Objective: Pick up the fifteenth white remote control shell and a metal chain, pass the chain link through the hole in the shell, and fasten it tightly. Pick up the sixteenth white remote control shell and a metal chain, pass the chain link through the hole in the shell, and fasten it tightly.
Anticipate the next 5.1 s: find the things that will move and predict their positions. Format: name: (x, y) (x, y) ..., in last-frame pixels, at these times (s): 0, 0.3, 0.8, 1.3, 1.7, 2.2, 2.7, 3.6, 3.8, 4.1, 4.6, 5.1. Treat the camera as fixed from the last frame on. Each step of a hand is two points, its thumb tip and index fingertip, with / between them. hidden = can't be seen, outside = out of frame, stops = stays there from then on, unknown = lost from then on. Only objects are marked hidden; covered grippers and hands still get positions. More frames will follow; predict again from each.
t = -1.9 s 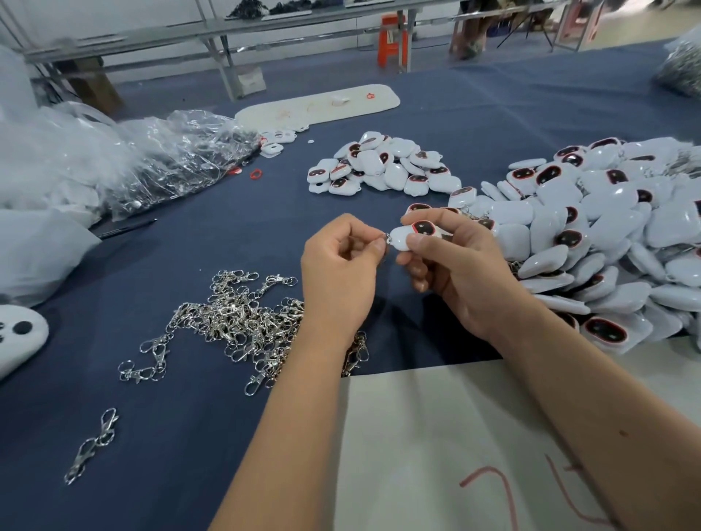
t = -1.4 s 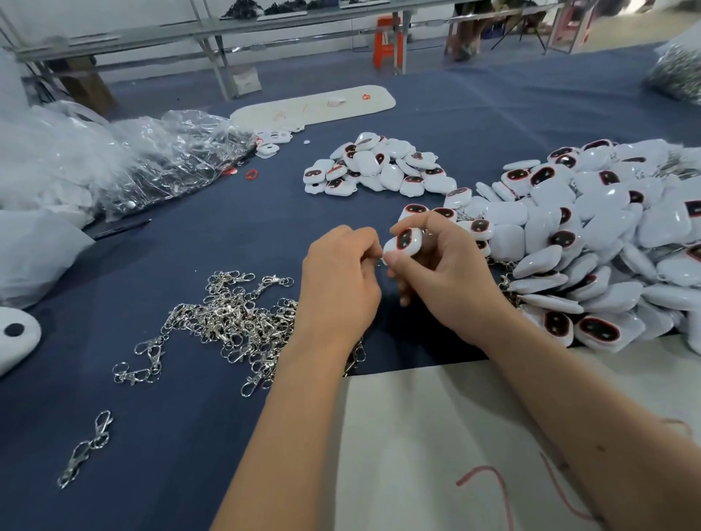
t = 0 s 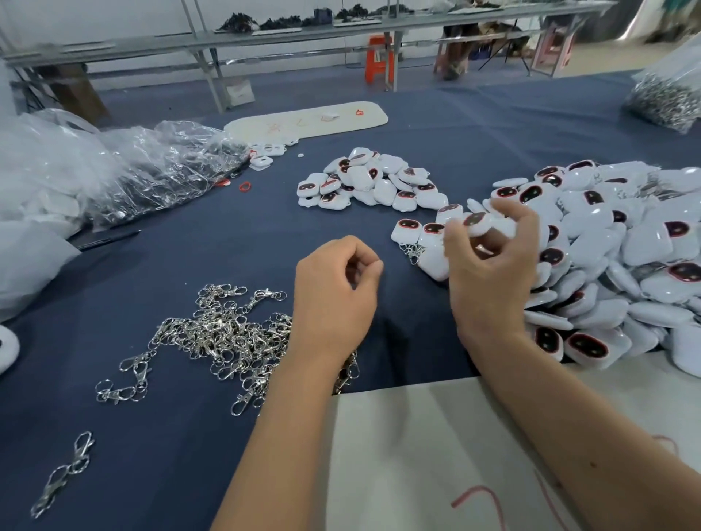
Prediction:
white remote shell: hidden hidden hidden hidden (357, 282) (407, 270) (412, 266) (411, 267) (415, 265) (411, 269) (407, 273) (404, 278)
metal clasp chain: hidden hidden hidden (328, 286) (334, 279) (360, 282) (373, 264) (374, 266) (375, 265) (373, 272) (368, 282) (366, 287)
left hand: (374, 265)/(378, 272) (351, 278)/(340, 284) (355, 277)/(353, 272) (322, 285)/(323, 282) (322, 283)/(329, 280) (357, 268)/(365, 261) (363, 272)/(366, 264) (369, 262)/(370, 266) (372, 262)/(372, 265) (368, 268)/(372, 270) (359, 274)/(367, 279) (358, 276)/(365, 283)
right hand: (453, 221)/(483, 204) (432, 218)/(441, 193) (389, 226)/(394, 211) (357, 257)/(350, 251) (344, 284)/(354, 264) (380, 264)/(365, 268) (379, 261)/(372, 270) (379, 264)/(377, 269) (383, 263)/(379, 265) (382, 266)/(376, 270) (376, 274)/(371, 277) (376, 276)/(368, 278)

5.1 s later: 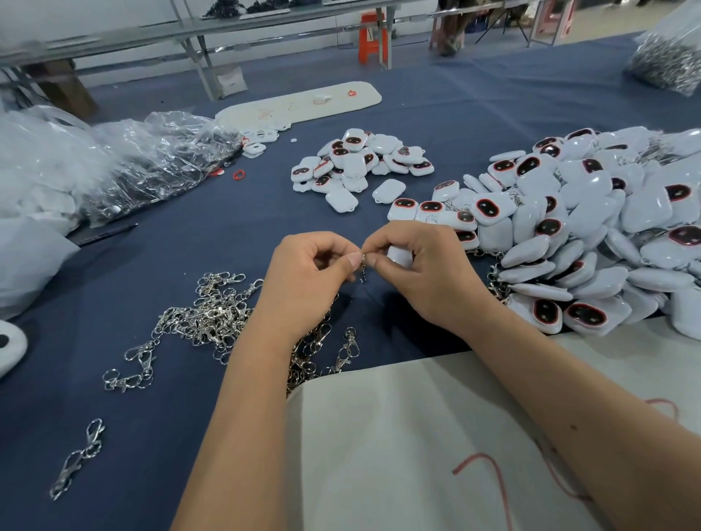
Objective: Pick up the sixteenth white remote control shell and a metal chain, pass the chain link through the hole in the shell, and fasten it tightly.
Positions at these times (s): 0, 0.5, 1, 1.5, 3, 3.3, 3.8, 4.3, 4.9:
white remote shell: (401, 256) (399, 259) (408, 250) (403, 257) (407, 253) (414, 246) (410, 251) (407, 242) (410, 238)
metal clasp chain: (363, 267) (365, 271) (370, 262) (371, 264) (374, 266) (375, 256) (370, 258) (383, 263) (385, 271)
left hand: (354, 257)/(361, 263) (355, 262)/(362, 269) (359, 252)/(366, 259) (357, 255)/(363, 261) (359, 255)/(367, 262) (365, 247)/(373, 254) (354, 247)/(363, 253) (359, 251)/(368, 258) (368, 261)/(376, 268)
right hand: (372, 256)/(364, 258) (377, 254)/(369, 258) (377, 251)/(371, 252) (377, 249)/(371, 254) (380, 250)/(375, 256) (382, 248)/(378, 257) (381, 241)/(378, 251) (390, 242)/(394, 227) (393, 222)/(397, 242)

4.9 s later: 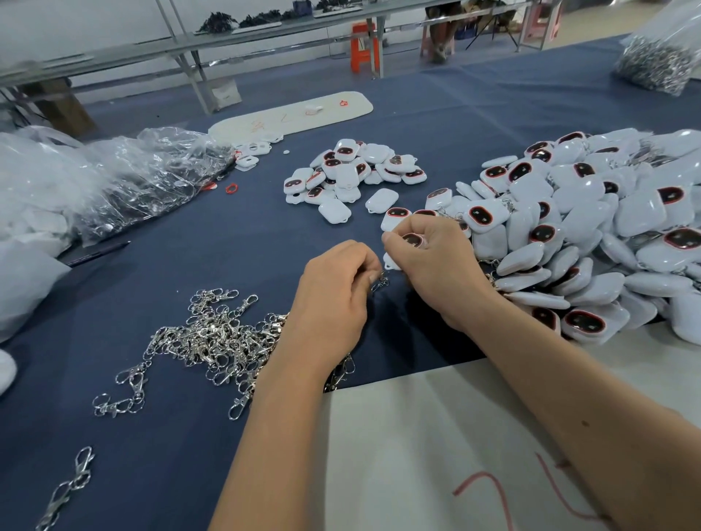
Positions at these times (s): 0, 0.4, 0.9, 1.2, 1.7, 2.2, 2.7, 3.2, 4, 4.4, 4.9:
white remote shell: (404, 249) (403, 251) (405, 251) (406, 245) (395, 231) (390, 235) (383, 237) (379, 243) (382, 237) stops
metal clasp chain: (379, 284) (380, 285) (384, 282) (394, 268) (371, 264) (371, 257) (358, 241) (355, 263) (358, 257) (345, 251) (340, 241)
left hand: (362, 274)/(370, 280) (357, 275)/(368, 282) (360, 269)/(373, 277) (381, 258)/(387, 252) (360, 254)/(363, 249) (362, 258)/(365, 255) (352, 248)/(352, 244) (339, 269)/(349, 271) (351, 256)/(359, 263) (353, 250)/(358, 251) (346, 246)/(337, 235)
right hand: (386, 233)/(391, 253) (387, 242)/(392, 256) (395, 239)/(401, 259) (400, 219)/(413, 244) (388, 239)/(385, 228) (375, 239)/(383, 234) (381, 237)/(375, 235) (361, 257)/(371, 240) (371, 245)/(371, 229) (375, 239)/(374, 220) (383, 235)/(371, 228)

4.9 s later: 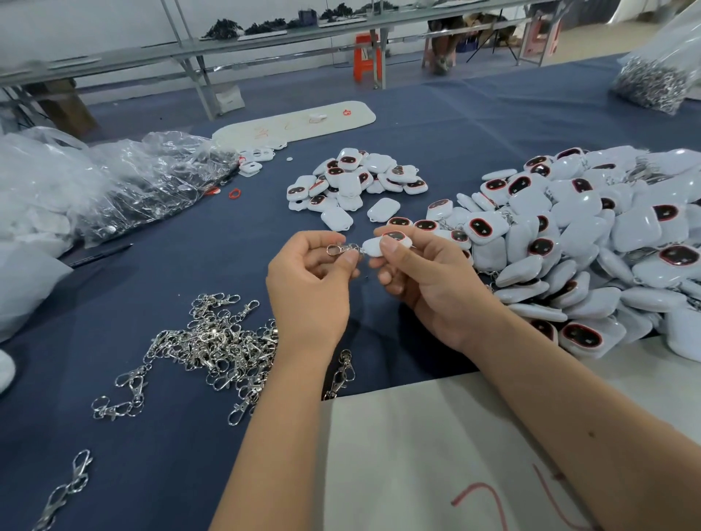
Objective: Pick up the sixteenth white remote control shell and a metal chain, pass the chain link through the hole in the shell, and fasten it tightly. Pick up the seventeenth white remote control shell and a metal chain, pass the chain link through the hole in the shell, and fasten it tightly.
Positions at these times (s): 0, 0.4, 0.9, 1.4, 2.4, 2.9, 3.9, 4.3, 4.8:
white remote shell: (387, 243) (383, 248) (429, 227) (438, 220) stops
metal clasp chain: (343, 250) (350, 261) (376, 249) hidden hidden hidden hidden hidden hidden
white remote shell: (336, 219) (336, 219) (336, 219) (336, 219) (366, 280) (384, 284) (399, 271) (396, 272) (409, 261)
metal clasp chain: hidden hidden hidden hidden hidden (335, 266) (361, 272) (358, 285) (368, 267)
left hand: (348, 254)/(340, 243) (352, 267)/(356, 259) (354, 249)/(358, 263) (317, 262)/(319, 273) (314, 294)/(321, 292) (323, 257)/(325, 252) (352, 269)/(354, 272) (346, 273)/(355, 277) (353, 266)/(364, 269)
right hand: (385, 244)/(373, 237) (369, 254)/(373, 244) (403, 219)/(409, 231) (379, 250)/(381, 222) (359, 257)/(364, 280) (341, 278)/(339, 261) (369, 273)/(369, 246) (369, 274)/(367, 247) (374, 264)/(374, 240)

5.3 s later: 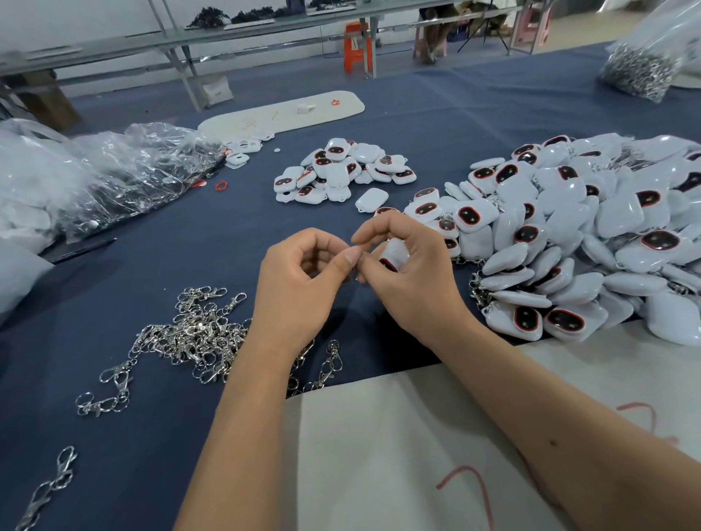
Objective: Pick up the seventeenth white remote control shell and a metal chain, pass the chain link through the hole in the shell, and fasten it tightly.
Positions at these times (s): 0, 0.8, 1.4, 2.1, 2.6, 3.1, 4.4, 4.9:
white remote shell: (393, 255) (389, 256) (383, 256) (384, 256) (384, 262) (383, 266) (396, 258) (396, 259)
metal clasp chain: (357, 252) (346, 255) (351, 265) (352, 262) (356, 267) (353, 276) (353, 260) (356, 261)
left hand: (354, 252)/(351, 260) (343, 255)/(342, 262) (339, 256)/(348, 264) (339, 257)/(352, 262) (350, 269)/(352, 267) (344, 270)/(349, 271) (337, 255)/(349, 257) (337, 250)/(350, 255)
right hand: (360, 255)/(358, 244) (354, 250)/(348, 250) (358, 252)/(351, 258) (357, 252)/(351, 257) (364, 259)/(352, 261) (364, 265)/(348, 258) (353, 248)/(349, 250) (358, 247)/(351, 252)

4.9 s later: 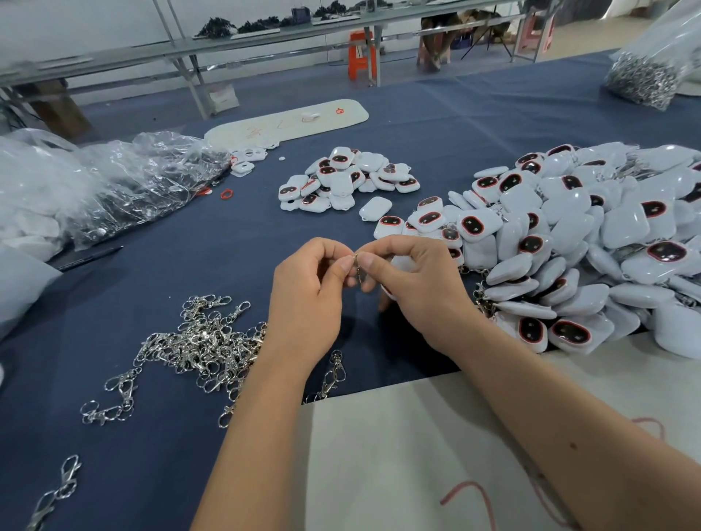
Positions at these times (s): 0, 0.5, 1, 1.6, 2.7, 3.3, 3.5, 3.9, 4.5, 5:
white remote shell: (400, 269) (398, 269) (398, 270) (402, 264) (392, 252) (406, 254) (404, 255) (406, 255) (402, 257) (398, 260)
metal clasp chain: (359, 270) (358, 268) (358, 265) (360, 271) (367, 276) (380, 287) stops
left hand: (341, 259)/(353, 265) (341, 260)/(353, 263) (342, 258)/(353, 262) (343, 257)/(354, 263) (346, 270)/(357, 278) (361, 279)/(374, 288) (360, 280)/(374, 291) (358, 283)/(372, 291) (359, 285)/(374, 286) (361, 283)/(372, 284)
right hand: (361, 256)/(355, 262) (362, 253)/(355, 261) (360, 252)/(353, 260) (363, 256)/(359, 262) (393, 232)/(384, 222) (392, 230)/(397, 250) (391, 235)/(397, 253) (394, 236)/(399, 253) (394, 238)/(398, 254) (399, 228)/(405, 257)

